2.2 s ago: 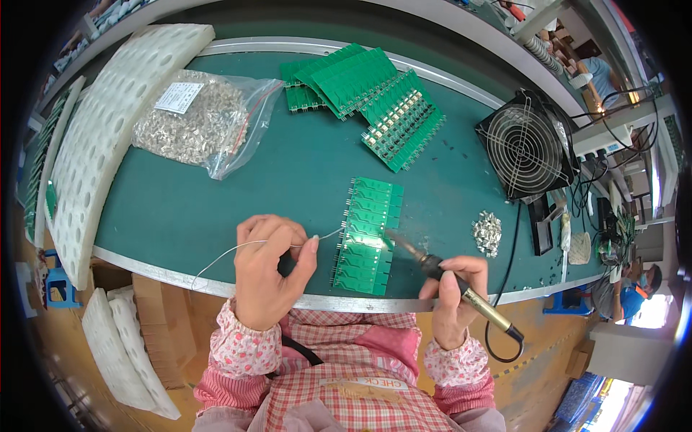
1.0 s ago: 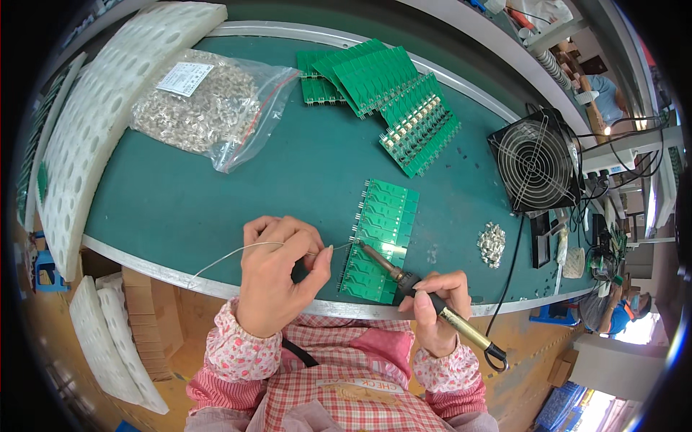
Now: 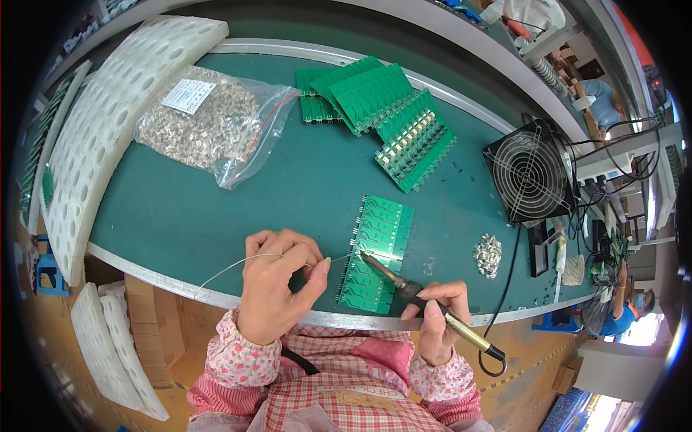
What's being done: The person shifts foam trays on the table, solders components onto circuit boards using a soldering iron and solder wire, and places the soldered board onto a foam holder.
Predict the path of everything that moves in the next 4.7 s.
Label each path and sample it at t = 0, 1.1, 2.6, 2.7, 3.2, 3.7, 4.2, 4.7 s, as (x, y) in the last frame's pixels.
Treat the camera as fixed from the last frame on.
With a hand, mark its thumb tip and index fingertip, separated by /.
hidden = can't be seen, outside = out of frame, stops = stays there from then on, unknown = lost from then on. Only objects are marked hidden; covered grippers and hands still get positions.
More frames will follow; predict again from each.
solder wire: (272, 255) (270, 266) (271, 266) (273, 265) (273, 267) (268, 270) stops
left hand: (320, 266)/(310, 274) (317, 271)/(307, 276) (323, 274)/(312, 281) (325, 275)/(314, 282) (329, 275)/(317, 281) (324, 278)/(314, 282) (324, 283)/(313, 291) (326, 284)/(315, 291)
right hand: (427, 302)/(427, 292) (421, 299)/(421, 291) (423, 307)/(420, 300) (426, 304)/(422, 297) (421, 303)/(420, 296) (420, 302)/(419, 295) (431, 309)/(425, 306) (426, 309)/(423, 302)

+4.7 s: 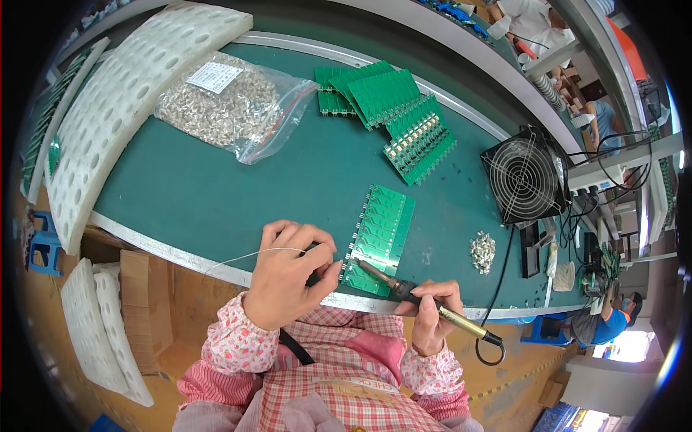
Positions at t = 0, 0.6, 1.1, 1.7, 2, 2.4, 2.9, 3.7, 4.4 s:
left hand: (331, 265)/(320, 271) (333, 264)/(324, 268) (337, 263)/(330, 266) (331, 269)/(321, 270) (333, 274)/(322, 274) (332, 274)/(320, 279) (334, 272)/(327, 269) (335, 274)/(329, 271) (339, 287)/(323, 277)
right hand: (425, 295)/(421, 289) (424, 295)/(420, 293) (419, 296)/(417, 293) (432, 302)/(426, 296) (421, 302)/(417, 299) (418, 303)/(416, 301) (418, 308)/(414, 304) (419, 302)/(415, 300) (432, 304)/(427, 300)

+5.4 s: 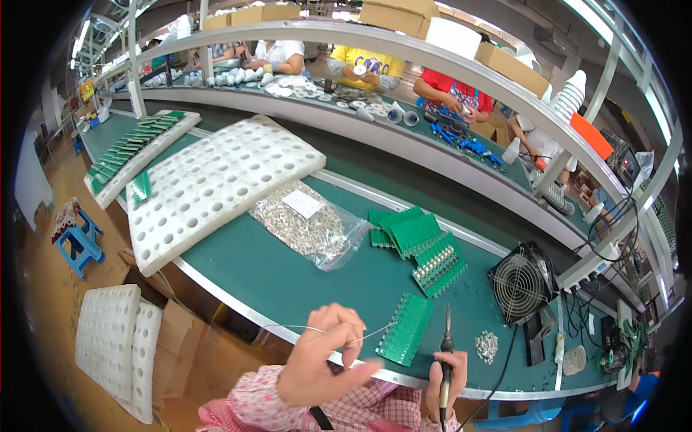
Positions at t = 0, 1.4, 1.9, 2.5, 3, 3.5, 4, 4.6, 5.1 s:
green circuit board panel: (405, 329) (405, 329) (405, 329) (405, 329) (405, 329) (405, 329) (405, 329) (426, 319) (412, 314)
soldering iron: (446, 369) (437, 378) (431, 384) (428, 388) (429, 385) (429, 384) (445, 377) (449, 358) (473, 364)
solder wire: (321, 330) (315, 334) (316, 337) (315, 337) (316, 337) (318, 338) (321, 333) (365, 311) (359, 298)
left hand: (382, 378)/(351, 363) (349, 354)/(341, 352) (349, 360)/(338, 357) (349, 359)/(340, 357) (351, 357)/(342, 355) (353, 357)/(345, 356) (351, 349)/(343, 345) (391, 349)/(388, 328) (374, 333)/(378, 315)
right hand: (431, 365)/(437, 356) (435, 373)/(433, 372) (424, 380)/(426, 377) (416, 385)/(421, 382) (421, 382)/(424, 379) (418, 382)/(421, 378) (431, 371)/(437, 361) (422, 348)/(454, 331) (452, 360)/(478, 347)

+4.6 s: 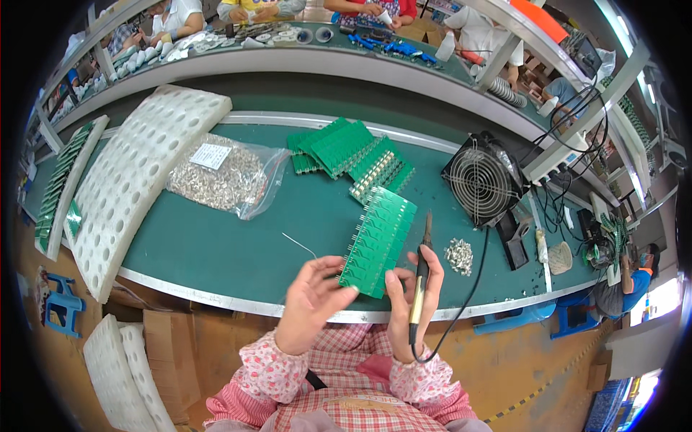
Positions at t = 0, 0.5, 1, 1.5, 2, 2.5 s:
green circuit board panel: (378, 242) (361, 240) (360, 244) (364, 249) (366, 252) (246, 186)
soldering iron: (421, 281) (451, 282) (442, 286) (439, 286) (440, 288) (444, 290)
solder wire: (307, 249) (297, 236) (299, 229) (304, 230) (308, 236) hidden
left hand: (348, 286)/(340, 262) (324, 272)/(325, 249) (320, 268)/(322, 245) (321, 272)/(324, 249) (324, 276)/(327, 252) (222, 226)/(220, 223)
right hand: (386, 276)/(419, 248) (426, 281)/(452, 261) (418, 285)/(441, 265) (415, 286)/(437, 267) (418, 287)/(440, 266) (427, 282)/(448, 260)

